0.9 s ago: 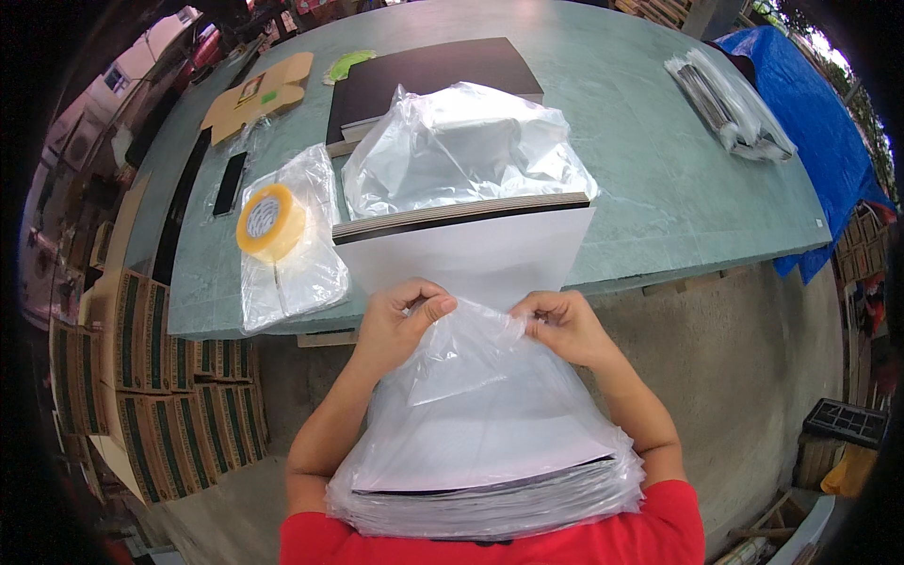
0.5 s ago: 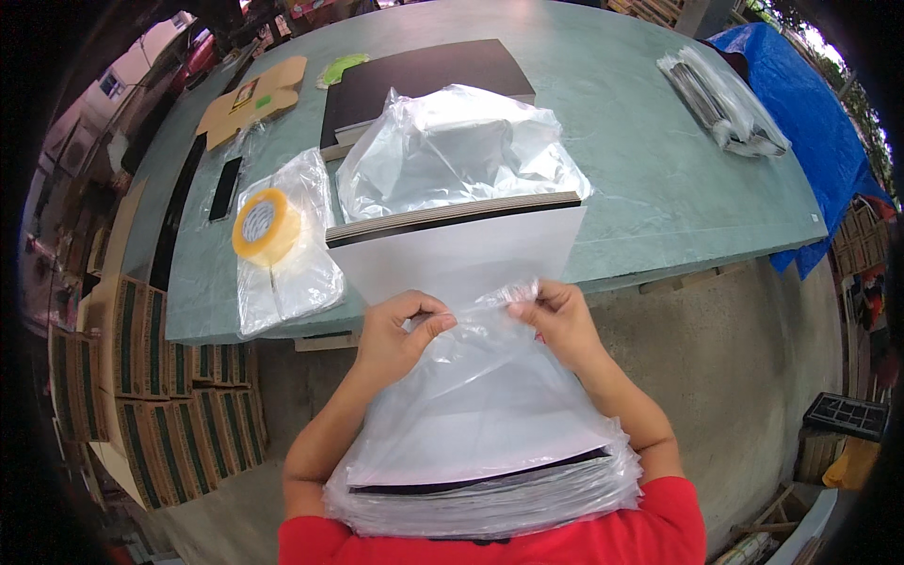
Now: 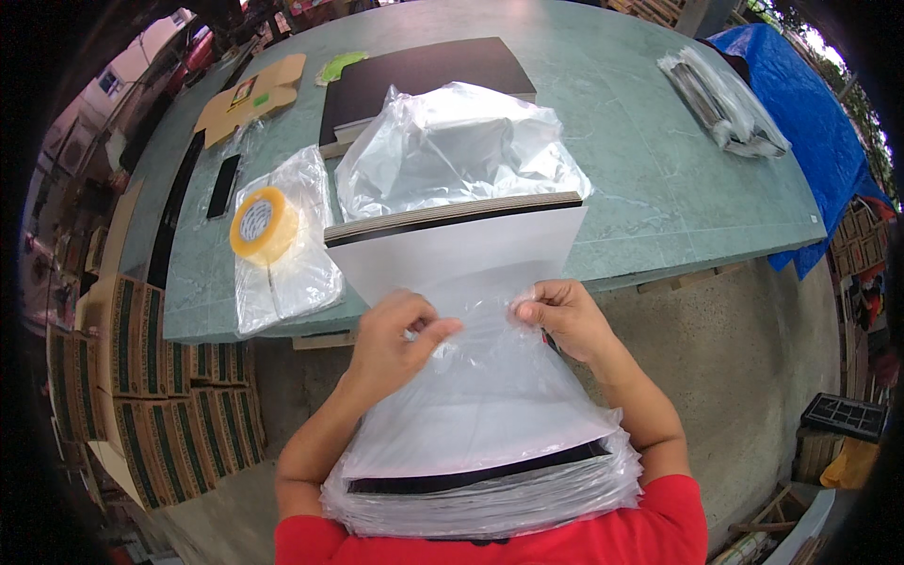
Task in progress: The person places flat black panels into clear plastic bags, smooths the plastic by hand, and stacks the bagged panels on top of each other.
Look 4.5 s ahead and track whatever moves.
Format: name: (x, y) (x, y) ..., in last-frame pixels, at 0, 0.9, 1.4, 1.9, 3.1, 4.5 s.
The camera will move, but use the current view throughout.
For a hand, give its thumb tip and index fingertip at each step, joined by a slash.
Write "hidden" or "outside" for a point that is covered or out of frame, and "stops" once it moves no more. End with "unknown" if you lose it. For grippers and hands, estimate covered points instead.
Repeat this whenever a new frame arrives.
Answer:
clear plastic bag: (477, 374) (454, 313) (505, 336) (431, 268) (480, 422) (475, 412)
black panel with white back: (458, 257) (458, 257) (458, 257) (441, 283) (478, 419) (475, 408)
left hand: (453, 332)/(442, 321) (427, 293)/(440, 290) (417, 398)/(394, 396) (294, 290)/(290, 238) (397, 455)/(417, 427) (468, 149)/(462, 147)
right hand: (515, 309)/(514, 317) (498, 363)/(480, 352) (550, 342)/(546, 321) (596, 263)/(575, 214) (535, 339)/(534, 342) (505, 418)/(466, 409)

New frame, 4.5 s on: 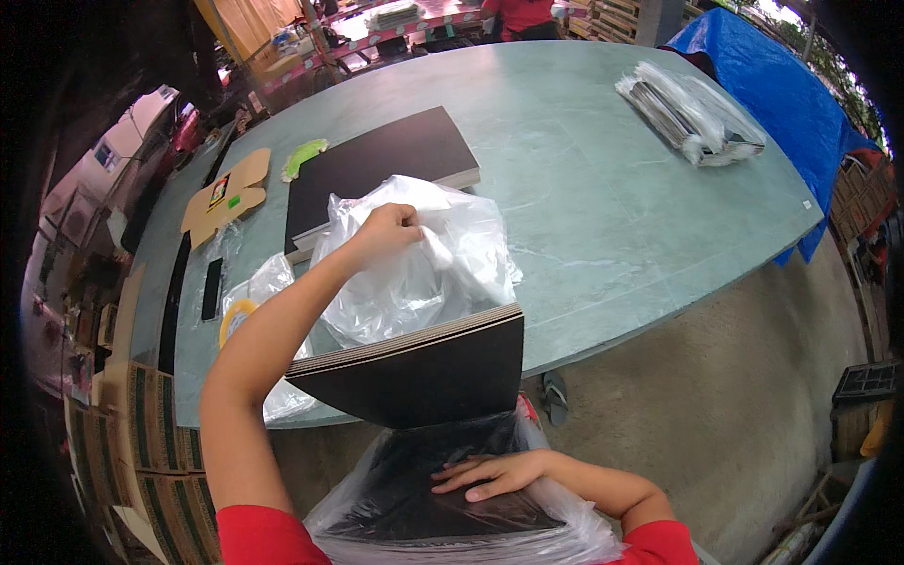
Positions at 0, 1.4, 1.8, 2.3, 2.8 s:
clear plastic bag: (412, 261) (384, 250) (172, 283) (330, 352) (388, 381)
left hand: (414, 244)/(408, 242) (290, 229)/(293, 224) (66, 338)/(60, 308) (425, 399)/(422, 334) (360, 356)/(349, 328)
right hand: (469, 501)/(435, 492) (496, 187)/(500, 179) (441, 208)/(449, 213) (497, 394)/(449, 368) (473, 437)/(451, 395)

